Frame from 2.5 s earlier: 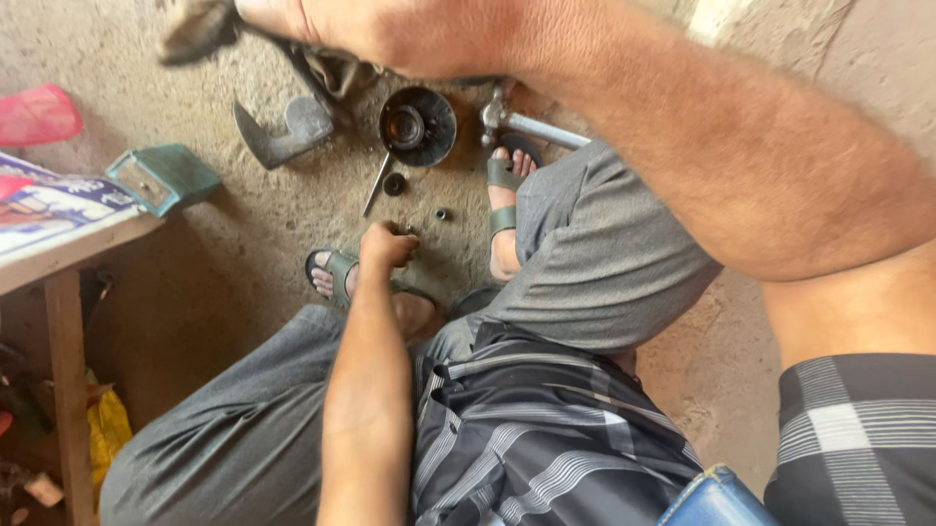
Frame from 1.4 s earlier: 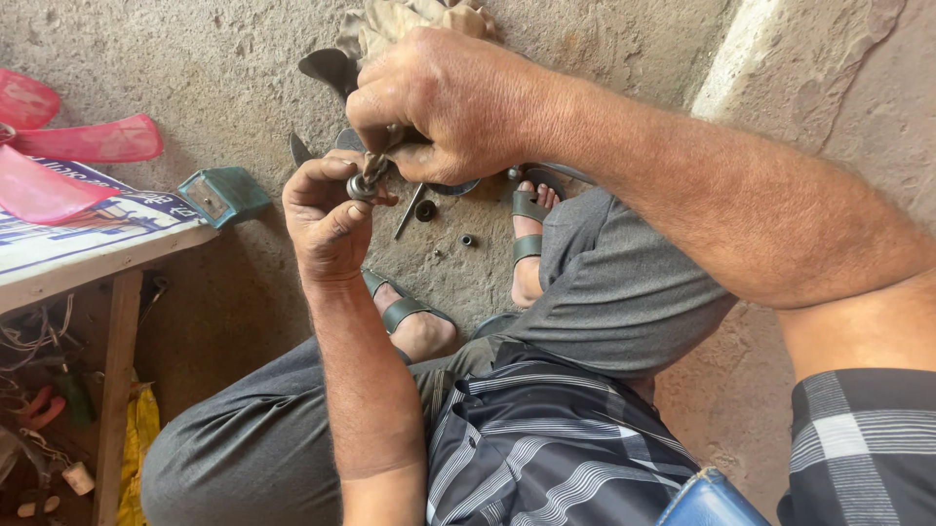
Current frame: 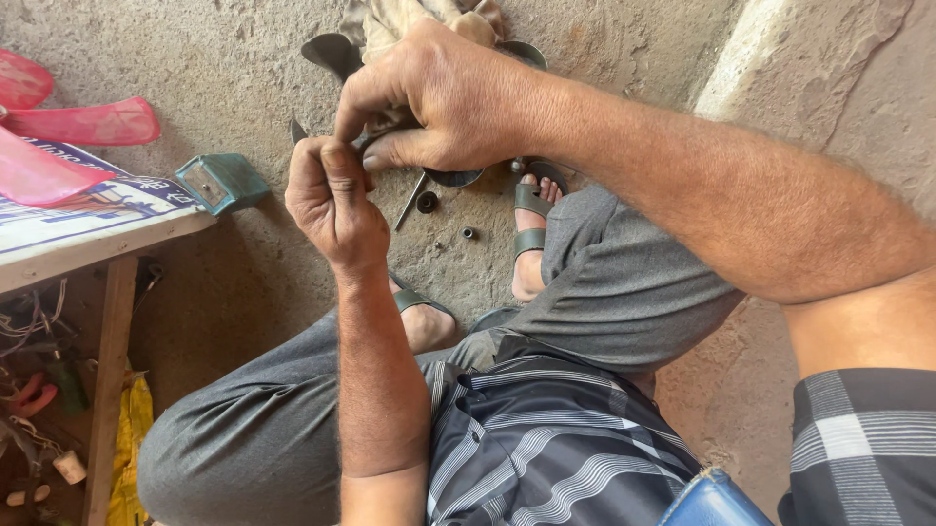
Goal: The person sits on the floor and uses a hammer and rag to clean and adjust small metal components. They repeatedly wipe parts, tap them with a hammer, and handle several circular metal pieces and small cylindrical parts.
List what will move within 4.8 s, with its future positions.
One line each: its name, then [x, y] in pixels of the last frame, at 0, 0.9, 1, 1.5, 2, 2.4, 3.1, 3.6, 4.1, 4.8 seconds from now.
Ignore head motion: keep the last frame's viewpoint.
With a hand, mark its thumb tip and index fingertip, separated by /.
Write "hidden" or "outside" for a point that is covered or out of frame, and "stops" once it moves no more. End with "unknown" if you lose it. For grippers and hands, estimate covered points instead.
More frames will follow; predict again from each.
dirty beige rag: [417, 29] [424, 14] [424, 13] [425, 8] [421, 13] [417, 24] [418, 18] [414, 27] [415, 24] [424, 31]
round shiny metal bushing: [361, 150] [360, 132] [364, 132] [371, 139] [368, 138] [358, 138] [373, 132] [337, 148] [348, 140] [347, 151]
left hand: [329, 155]/[358, 165] [382, 147]/[346, 110] [385, 147]/[352, 112] [390, 155]/[356, 117] [380, 161]/[347, 129] [373, 155]/[338, 126] [364, 148]/[360, 138] [278, 147]/[288, 141] [324, 151]/[319, 121] [323, 162]/[332, 153]
right hand: [371, 166]/[355, 141] [388, 136]/[389, 121] [390, 132]/[388, 115] [389, 134]/[388, 120] [385, 124]/[378, 117] [391, 148]/[356, 116] [383, 158]/[368, 116] [372, 161]/[351, 137] [356, 163]/[343, 111] [338, 153]/[376, 153]

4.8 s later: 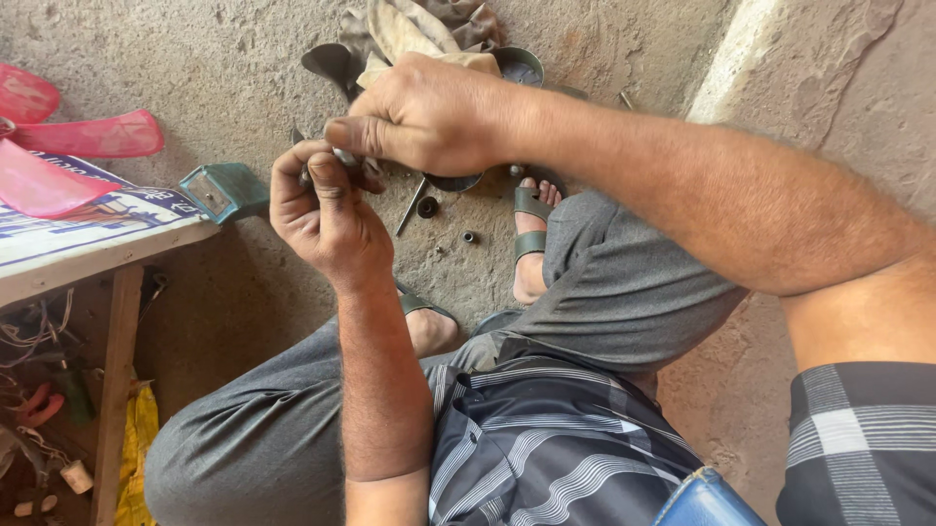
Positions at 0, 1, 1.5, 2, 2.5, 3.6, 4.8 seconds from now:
dirty beige rag: [417, 35] [401, 23] [371, 90] [376, 74] [416, 40] [388, 66] [389, 68]
round shiny metal bushing: [344, 155] [356, 167] [359, 165] [371, 186] hidden [394, 159] [400, 162]
left hand: [320, 165]/[328, 157] [318, 151]/[322, 132] [309, 146]/[348, 137] [321, 177]/[336, 115] [314, 165]/[323, 134] [364, 167]/[357, 97] [418, 176]/[336, 148]
right hand: [334, 156]/[372, 156] [368, 137]/[364, 97] [370, 90]/[374, 74] [372, 85]/[376, 63] [360, 182]/[365, 161] [388, 83]/[386, 66] [384, 81]/[381, 61]

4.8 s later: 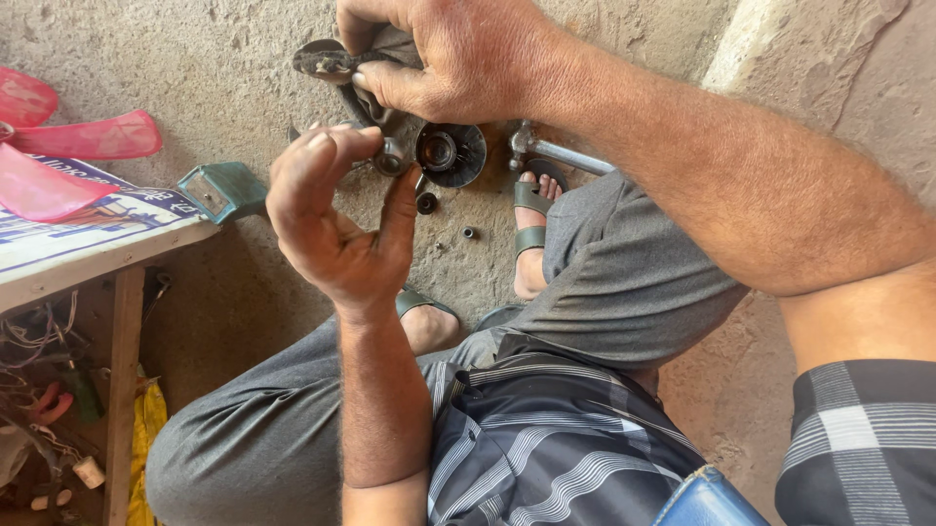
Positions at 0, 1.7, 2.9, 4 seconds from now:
dirty beige rag: [377, 61] [388, 69] [405, 76] [382, 57]
round shiny metal bushing: [389, 158] [386, 186] [423, 229] [419, 273]
left hand: [408, 172]/[321, 145] [382, 141]/[372, 124] [436, 229]/[417, 222] outside
right hand: [373, 75]/[369, 55] [392, 31]/[401, 15] [450, 150]/[440, 120] [442, 145]/[427, 109]

